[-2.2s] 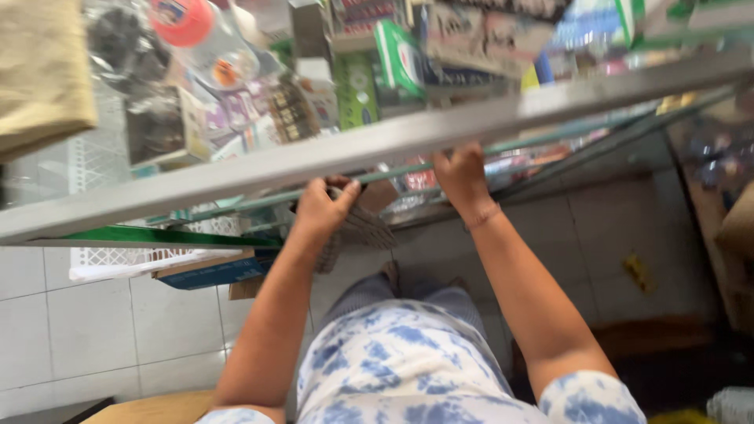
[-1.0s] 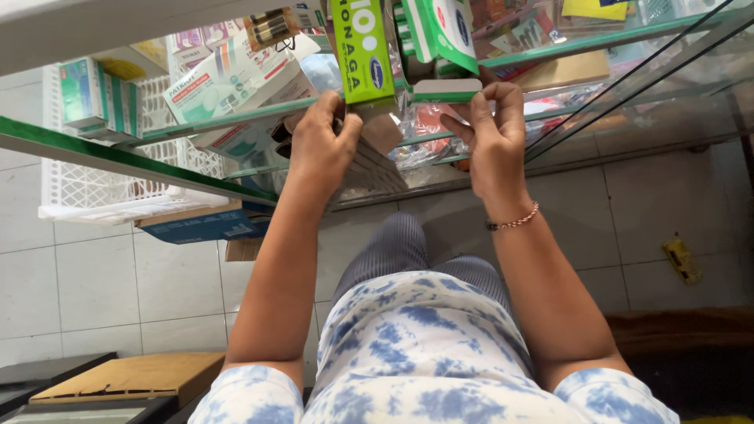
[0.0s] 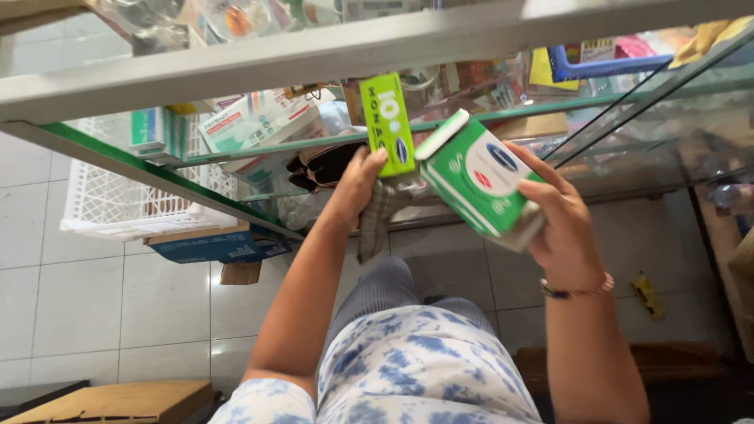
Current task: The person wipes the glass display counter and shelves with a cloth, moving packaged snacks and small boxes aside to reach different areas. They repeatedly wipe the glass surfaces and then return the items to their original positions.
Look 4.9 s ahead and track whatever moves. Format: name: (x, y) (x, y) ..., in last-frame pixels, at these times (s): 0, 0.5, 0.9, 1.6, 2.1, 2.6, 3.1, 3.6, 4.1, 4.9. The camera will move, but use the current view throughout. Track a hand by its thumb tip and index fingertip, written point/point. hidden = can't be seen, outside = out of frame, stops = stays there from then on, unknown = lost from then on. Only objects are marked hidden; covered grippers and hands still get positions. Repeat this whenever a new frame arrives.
checkered grey cloth: (379, 212) (264, 341) (178, 188) (69, 217) (197, 280) (305, 272) (322, 227) (337, 231) (317, 211) (320, 229)
lime green Honaga staples box: (388, 124) (313, 197) (251, 28) outside (264, 10) stops
green and white open staples box: (479, 177) (406, 36) outside (341, 27) stops
bundle of beige and black face masks: (320, 165) (320, 165) (320, 165) (320, 165) (320, 165) (320, 165) (346, 158) (335, 163) (317, 168) (325, 161)
left hand: (383, 151)/(390, 146) (241, 252)/(283, 225) (131, 55)/(200, 71) (93, 109)/(126, 43) (197, 192)/(229, 173) (301, 259)/(306, 240) (309, 219)/(313, 209) (327, 225)/(335, 215) (297, 206)/(304, 200) (299, 226)/(311, 215)
right hand: (523, 181)/(506, 144) (449, 39)/outside outside (221, 58)/(188, 22) (230, 287)/(232, 241) (311, 276)/(311, 251) (391, 169)/(387, 145) (357, 157)/(366, 146) (323, 177)/(335, 151) (354, 154)/(380, 134)

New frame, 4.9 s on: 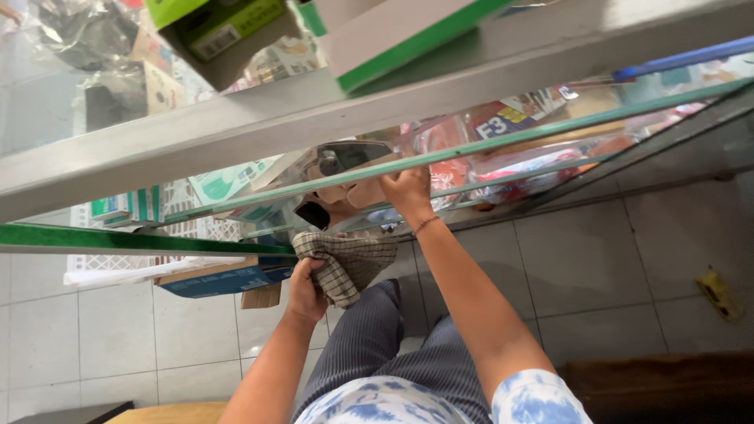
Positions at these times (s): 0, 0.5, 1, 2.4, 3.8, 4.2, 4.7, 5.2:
checkered grey cloth: (344, 261) (365, 302) (360, 309) (415, 355) outside hidden outside outside
bundle of beige and black face masks: (344, 183) (357, 198) stops
red and blue F3 fastener box: (518, 114) (518, 114) (519, 123) hidden outside stops
left hand: (319, 260)/(332, 245) (341, 288)/(354, 285) (332, 296)/(340, 290) (369, 308)/(396, 295) outside (674, 238)/(674, 212) (553, 254)/(557, 229) (448, 243)/(453, 224)
right hand: (377, 168)/(405, 142) (490, 153)/(508, 150) (491, 139)/(533, 134) outside outside unknown

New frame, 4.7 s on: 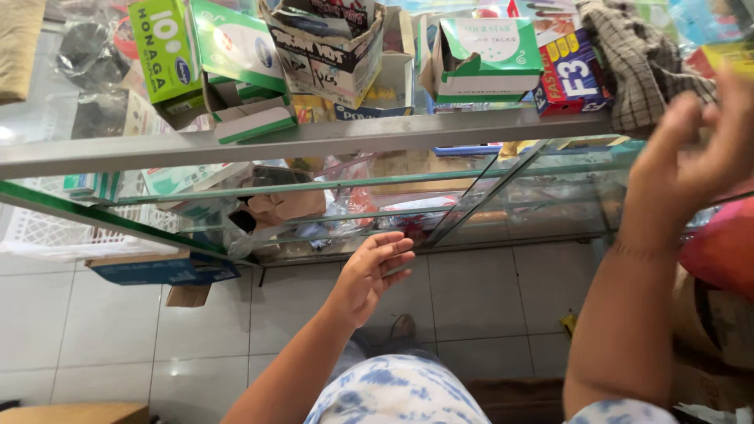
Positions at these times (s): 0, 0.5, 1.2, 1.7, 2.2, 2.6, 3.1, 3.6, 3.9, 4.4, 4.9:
checkered grey cloth: (636, 65) (636, 65) (636, 65) (636, 65) (636, 65) (623, 86) (475, 221) (460, 265) (435, 278) (432, 358) (400, 386)
red and white Okeplast box: hidden hidden hidden (310, 202) (385, 283) (413, 259) (436, 250) (418, 251) (413, 258) (383, 296) (368, 327)
left hand: (388, 246)/(399, 235) (340, 245)/(346, 233) (268, 138)/(230, 122) (292, 221)/(287, 189) (352, 296)/(370, 262) (394, 273)/(413, 253) (439, 283)/(433, 230) (415, 283)/(409, 235) (409, 290)/(405, 244) (380, 292)/(380, 271) (366, 321)/(374, 303)
right hand: (678, 120)/(702, 91) (468, 213)/(467, 205) (350, 172)/(345, 166) (354, 217)/(355, 183) (552, 177)/(554, 168) (633, 90)/(653, 65) (481, 270)/(484, 239) (479, 306)/(477, 279) (467, 324)/(460, 303) (440, 322)/(432, 298) (401, 335)/(398, 310)

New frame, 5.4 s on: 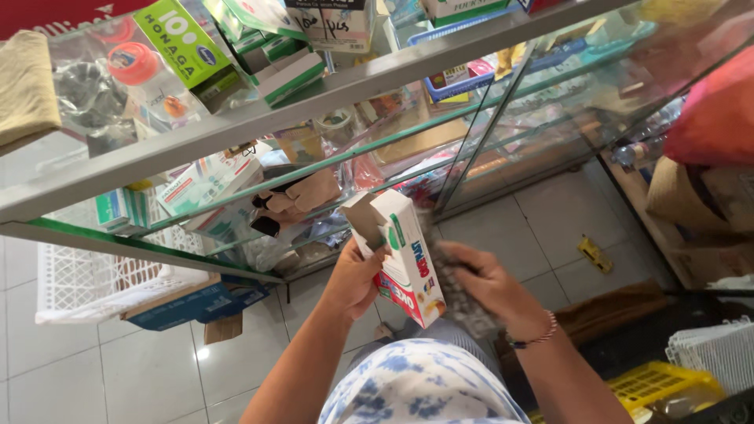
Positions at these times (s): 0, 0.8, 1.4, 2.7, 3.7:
checkered grey cloth: (454, 289) (507, 201) (434, 148) (403, 107) outside
red and white Okeplast box: (398, 257) (468, 191) (405, 100) (393, 58) (391, 19)
left hand: (393, 252)/(393, 235) (443, 239)/(426, 205) (376, 129)/(365, 107) (369, 102)/(349, 99) (482, 185)/(466, 146)
right hand: (454, 270)/(441, 244) (511, 218)/(511, 188) (448, 166)/(443, 136) (419, 121)/(415, 85) (536, 8)/outside

